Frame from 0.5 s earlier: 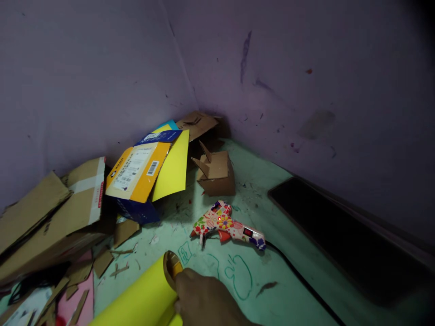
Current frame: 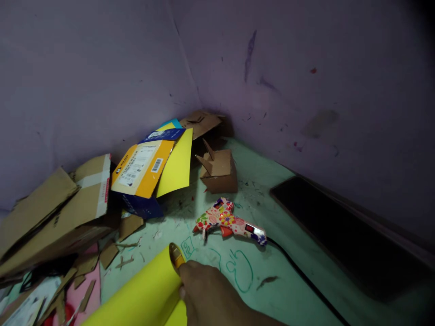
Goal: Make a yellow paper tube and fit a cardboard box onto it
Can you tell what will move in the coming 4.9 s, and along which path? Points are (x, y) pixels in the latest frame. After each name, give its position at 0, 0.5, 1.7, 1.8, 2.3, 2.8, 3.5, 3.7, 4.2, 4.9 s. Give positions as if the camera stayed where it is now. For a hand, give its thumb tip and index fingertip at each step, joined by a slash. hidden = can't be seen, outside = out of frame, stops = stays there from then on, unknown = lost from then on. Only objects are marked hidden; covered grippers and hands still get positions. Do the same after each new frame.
yellow paper sheet, partly rolled: (148, 299) outside outside outside (165, 302) (163, 313) outside outside outside outside
right hand: (188, 303)/(176, 289) (188, 289)/(178, 295) outside outside outside outside/(186, 323) (172, 292)/(136, 261) (179, 287)/(146, 263) (175, 295)/(146, 271) (154, 309)/(145, 269)

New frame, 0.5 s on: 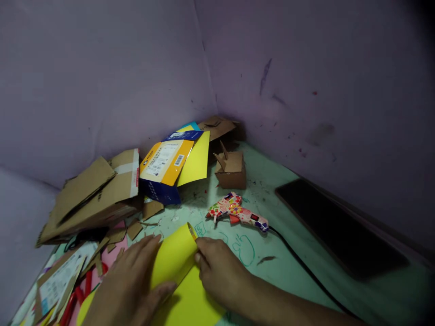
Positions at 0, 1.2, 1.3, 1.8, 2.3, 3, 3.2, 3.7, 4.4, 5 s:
yellow paper sheet, partly rolled: (170, 283) (169, 296) (174, 293) (179, 270) (179, 273) (175, 307) (170, 303) (165, 304) stops
left hand: (167, 280)/(161, 242) (168, 264)/(168, 236) (170, 267)/(168, 241) unknown
right hand: (200, 259)/(192, 263) (207, 323)/(193, 298) outside/(198, 301) (200, 312)/(199, 319) (203, 289)/(196, 286) (187, 261)/(160, 233) (192, 258)/(166, 236) (189, 263)/(167, 242) (173, 269)/(166, 240) (173, 270)/(165, 241)

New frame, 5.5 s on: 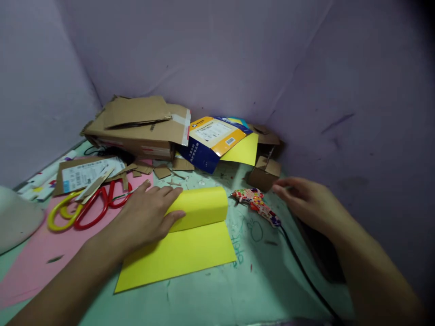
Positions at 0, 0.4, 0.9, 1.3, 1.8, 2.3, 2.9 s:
floral-patterned hot glue gun: (256, 203) (254, 202) (276, 217) (251, 233) (187, 237) (242, 230) (190, 228)
left hand: (181, 210)/(181, 192) (181, 210)/(180, 193) (181, 202)/(180, 193) (181, 203)/(180, 193) (182, 207)/(177, 201) (181, 206)/(185, 193) (182, 202)/(186, 194)
right hand: (268, 188)/(266, 190) (256, 212)/(262, 212) (280, 237)/(277, 235) (249, 256)/(243, 237) (187, 261)/(174, 239) (240, 254)/(233, 241) (192, 250)/(184, 244)

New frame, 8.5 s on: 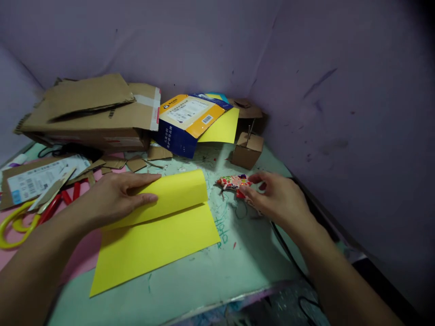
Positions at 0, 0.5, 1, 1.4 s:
floral-patterned hot glue gun: (239, 187) (252, 183) (239, 203) (234, 204)
right hand: (239, 185)/(244, 183) (244, 202)/(242, 199) (239, 222)/(239, 215) (233, 224)/(231, 212)

